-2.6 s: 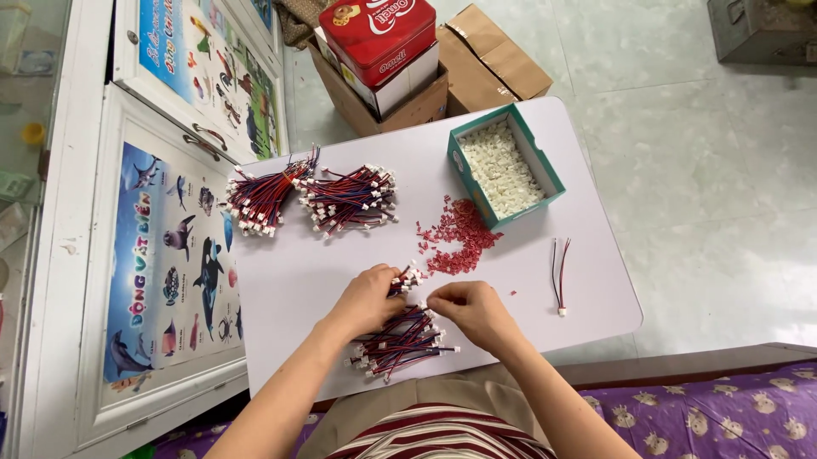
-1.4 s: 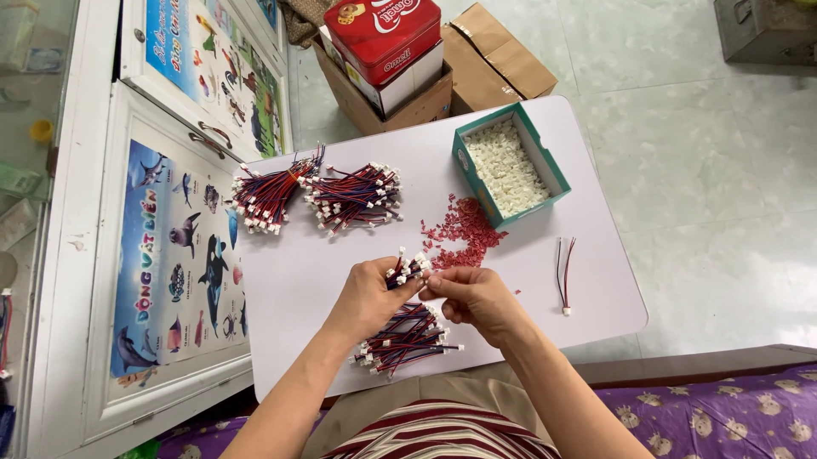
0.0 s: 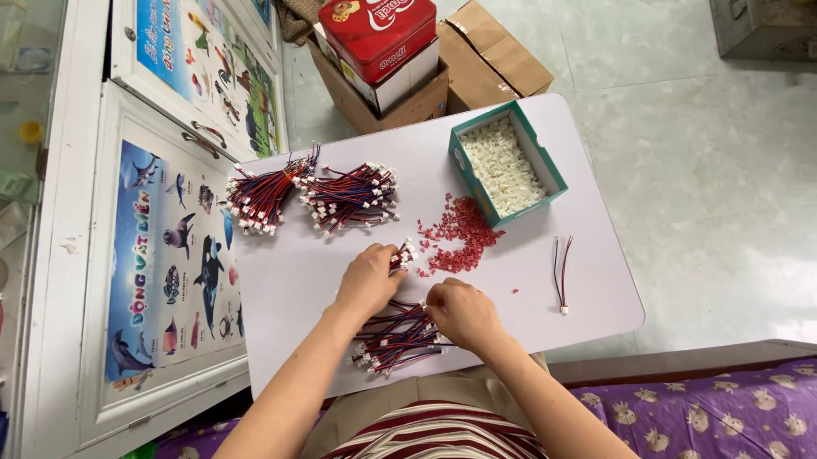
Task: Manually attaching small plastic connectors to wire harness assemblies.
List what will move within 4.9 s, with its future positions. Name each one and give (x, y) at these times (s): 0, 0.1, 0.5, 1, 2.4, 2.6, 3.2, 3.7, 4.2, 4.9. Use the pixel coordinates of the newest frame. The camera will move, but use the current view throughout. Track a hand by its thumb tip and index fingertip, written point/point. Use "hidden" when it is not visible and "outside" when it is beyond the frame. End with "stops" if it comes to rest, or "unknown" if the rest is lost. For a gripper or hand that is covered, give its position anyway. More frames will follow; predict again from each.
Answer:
handful of wire harnesses with white connectors: (397, 260) (405, 262) (392, 258) (400, 277) (379, 255) (409, 259) (398, 252) (407, 278) (408, 285) (374, 255)
left hand: (405, 273)/(395, 255) (409, 276)/(400, 261) (398, 269)/(392, 258) (419, 284)/(418, 278) (389, 262)/(390, 260) (414, 271)/(406, 261) (417, 268)/(415, 261) (427, 286)/(427, 285) (430, 290)/(429, 290) (390, 256)/(399, 262)
right hand: (430, 308)/(432, 305) (432, 300)/(431, 297) (422, 302)/(426, 299) (433, 275)/(435, 272) (421, 304)/(421, 288) (428, 309)/(427, 305) (446, 287)/(443, 282) (441, 284)/(438, 279) (442, 284)/(433, 286) (428, 297)/(427, 293)

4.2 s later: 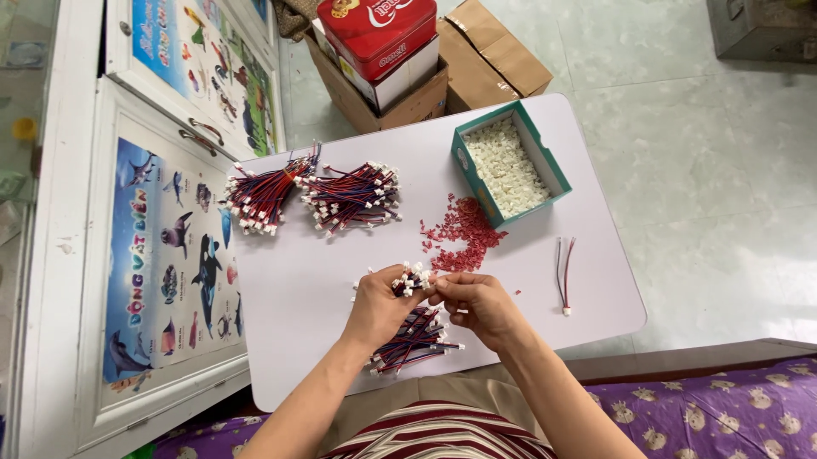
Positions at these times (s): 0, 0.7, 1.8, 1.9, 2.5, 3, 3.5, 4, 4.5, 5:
handful of wire harnesses with white connectors: (407, 283) (372, 253) (414, 267) (412, 271) (406, 275) (397, 280) (397, 273) (373, 257) (428, 257) (409, 251)
left hand: (429, 288)/(428, 288) (388, 253)/(397, 260) (424, 279)/(421, 270) (425, 283)/(420, 273) (420, 285)/(418, 276) (411, 286)/(410, 281) (420, 286)/(421, 282) (388, 265)/(390, 264) (426, 268)/(419, 262) (420, 268)/(412, 262)
right hand: (441, 282)/(432, 283) (426, 295)/(426, 291) (438, 273)/(431, 282) (438, 272)/(432, 284) (436, 272)/(431, 283) (432, 275)/(430, 285) (435, 279)/(433, 290) (424, 294)/(420, 288) (432, 317)/(430, 311) (449, 295)/(442, 293)

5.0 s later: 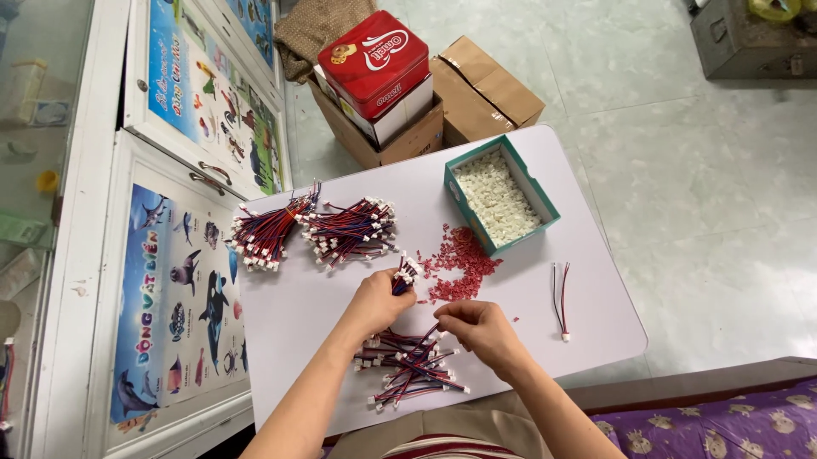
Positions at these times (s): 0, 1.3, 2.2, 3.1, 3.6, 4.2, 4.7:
handful of wire harnesses with white connectors: (402, 278) (398, 302) (420, 288) (415, 280) (436, 325) (416, 302) (417, 307)
left hand: (413, 294)/(406, 288) (420, 315)/(425, 309) (412, 298)/(411, 286) (424, 297)/(415, 295) (427, 331)/(439, 298) (443, 309)/(440, 306) (433, 312)/(436, 310)
right hand: (442, 320)/(436, 318) (438, 313)/(436, 316) (438, 344)/(438, 338) (460, 307)/(456, 307) (450, 297)/(442, 304) (455, 297)/(454, 290) (449, 300)/(444, 309)

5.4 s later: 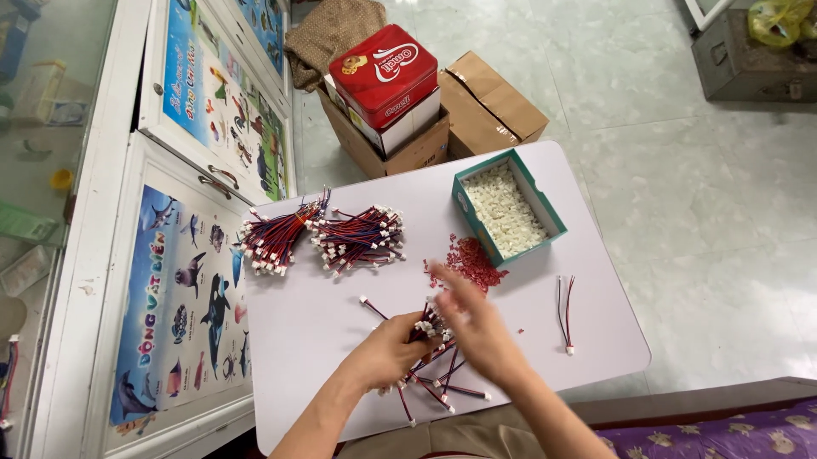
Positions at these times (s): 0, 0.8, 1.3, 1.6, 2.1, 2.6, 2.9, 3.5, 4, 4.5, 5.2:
large untied bunch of wire harnesses: (357, 238) (377, 241) (370, 243) (351, 254) (294, 300) (292, 312) stops
small bunch of wire harnesses: hidden hidden hidden hidden hidden hidden hidden hidden hidden (443, 330) (437, 310)
left hand: (439, 342)/(431, 344) (385, 276)/(393, 196) (375, 256)/(387, 224) (359, 266)/(359, 236) (332, 292)/(293, 240) (412, 259)/(417, 262) (422, 266)/(423, 263) (401, 267)/(402, 264) (416, 279)/(415, 277) (425, 275)/(422, 274) (439, 300)/(444, 293)
right hand: (438, 296)/(436, 266) (467, 313)/(467, 294) (470, 304)/(470, 288) (473, 312)/(469, 303) (462, 322)/(444, 311) (478, 323)/(469, 317) (471, 339)/(464, 334) (473, 334)/(470, 330) (466, 336)/(464, 333) (458, 316)/(455, 320) (457, 302)/(459, 309)

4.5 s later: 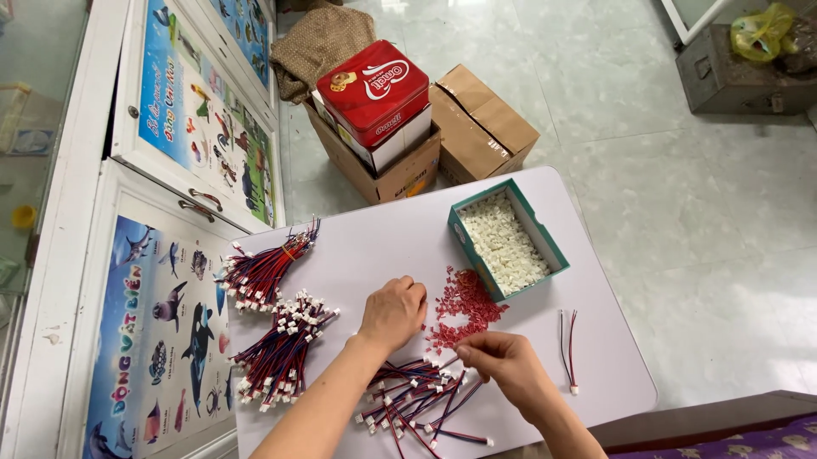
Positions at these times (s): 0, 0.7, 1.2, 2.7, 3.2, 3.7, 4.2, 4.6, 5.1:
small bunch of wire harnesses: (444, 365) (438, 348) (438, 339) (384, 321) (423, 326) (426, 325) (437, 341) (422, 343) (424, 354)
single red and blue wire harness: (448, 407) (448, 407) (448, 407) (448, 407) (456, 405) (458, 411) (447, 356) stops
left hand: (422, 303)/(418, 301) (442, 342)/(446, 333) (444, 335)/(453, 328) (408, 337)/(406, 331) (422, 331)/(421, 326) (425, 329)/(421, 327) (445, 344)/(444, 334) (442, 347)/(448, 338) (438, 353)/(444, 340)
right hand: (460, 350)/(456, 352) (459, 337)/(460, 344) (460, 325)/(452, 331) (467, 354)/(465, 349) (476, 378)/(465, 370) (486, 383)/(477, 380) (459, 334)/(455, 343) (462, 335)/(447, 334) (455, 342)/(449, 352)

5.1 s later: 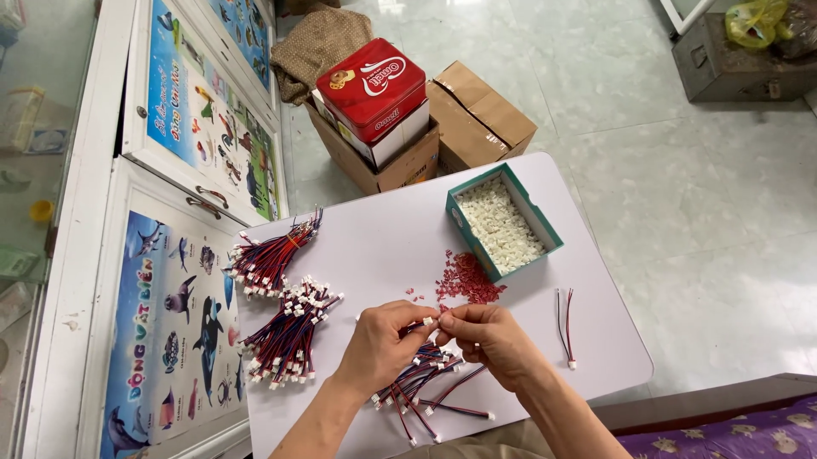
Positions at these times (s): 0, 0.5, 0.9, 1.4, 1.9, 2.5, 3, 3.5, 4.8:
small bunch of wire harnesses: (416, 326) (408, 317) (413, 287) (419, 302) (424, 319) (422, 332) (412, 316) (415, 298) (408, 328)
single red and blue wire harness: (457, 385) (457, 385) (459, 384) (451, 400) (447, 330) (443, 334) (433, 329) hidden hidden
single red and blue wire harness: (461, 411) (461, 411) (461, 411) (461, 411) (461, 411) (461, 411) (461, 411) (450, 408) (430, 338)
left hand: (430, 326)/(435, 314) (431, 330)/(432, 320) (415, 295)/(407, 288) (416, 306)/(411, 299) (444, 325)/(446, 319) (441, 335)/(445, 322) (438, 334)/(436, 327) (418, 307)/(411, 302) (429, 336)/(431, 331)
right hand: (447, 318)/(442, 328) (431, 330)/(427, 336) (488, 367)/(482, 357) (485, 391)/(488, 387) (459, 329)/(453, 325) (454, 322)/(448, 334) (442, 330)/(436, 340) (488, 409)/(487, 404) (447, 334)/(440, 329)

